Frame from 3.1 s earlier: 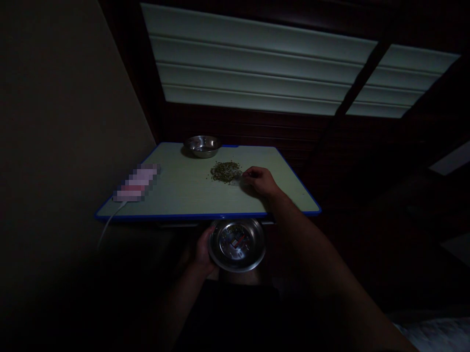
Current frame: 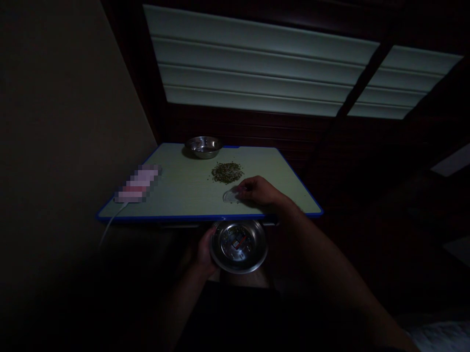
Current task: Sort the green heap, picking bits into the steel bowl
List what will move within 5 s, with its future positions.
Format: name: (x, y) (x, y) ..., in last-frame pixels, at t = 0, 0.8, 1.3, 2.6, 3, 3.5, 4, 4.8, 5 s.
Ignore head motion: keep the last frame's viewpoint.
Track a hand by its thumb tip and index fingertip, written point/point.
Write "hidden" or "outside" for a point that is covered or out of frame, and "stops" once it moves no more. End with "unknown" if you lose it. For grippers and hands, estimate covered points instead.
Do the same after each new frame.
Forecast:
clear plastic scraper: (232, 196) (233, 205) (233, 208) (243, 185) (250, 183) (261, 177) (271, 175) (250, 172) (250, 174)
right hand: (239, 197)/(237, 194) (242, 208)/(240, 205) (241, 211)/(242, 206) (247, 185)/(252, 188) (252, 182)/(257, 186) (265, 177)/(270, 180) (274, 174)/(276, 177) (256, 175)/(257, 176) (255, 173)/(254, 175)

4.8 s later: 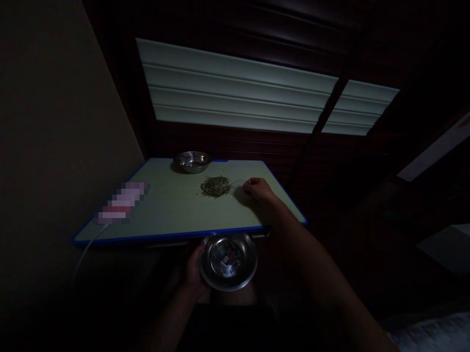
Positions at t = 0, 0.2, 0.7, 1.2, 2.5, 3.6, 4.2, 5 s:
clear plastic scraper: (239, 186) (238, 188) (239, 190) (239, 191) (239, 189) (246, 186) (258, 188) (246, 186)
right hand: (244, 188)/(246, 189) (243, 186)/(242, 188) (244, 190)/(244, 192) (242, 191)/(242, 194) (244, 190)/(243, 192) (248, 187)/(251, 190) (262, 189)/(264, 191) (252, 190)/(254, 189)

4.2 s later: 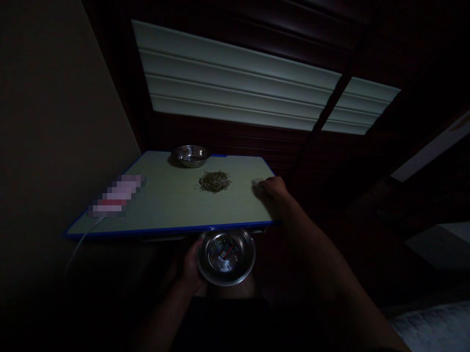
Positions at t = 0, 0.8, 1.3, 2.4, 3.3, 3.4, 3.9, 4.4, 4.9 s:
clear plastic scraper: (257, 184) (245, 181) (236, 183) (234, 184) (233, 184) (233, 185) (233, 186) (231, 189) (226, 194)
right hand: (261, 185)/(263, 188) (250, 186)/(252, 185) (242, 185)/(240, 186) (240, 186)/(237, 186) (239, 186)/(237, 187) (240, 186)/(237, 187) (239, 187)/(237, 189) (237, 189)/(236, 190) (233, 197)/(230, 191)

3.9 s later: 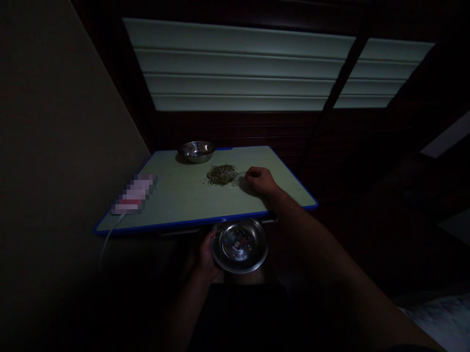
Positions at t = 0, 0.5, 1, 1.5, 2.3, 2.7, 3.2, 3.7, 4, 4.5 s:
clear plastic scraper: (240, 178) (238, 181) (234, 187) (230, 196) (232, 206) (233, 207) (225, 205) (227, 208) (227, 186) (238, 175)
right hand: (247, 177)/(245, 180) (244, 180)/(244, 182) (242, 188)/(238, 182) (238, 195)/(232, 189) (240, 204)/(232, 200) (241, 206)/(235, 203) (234, 204)/(228, 201) (234, 206)/(230, 203) (236, 184)/(239, 186) (246, 177)/(242, 175)

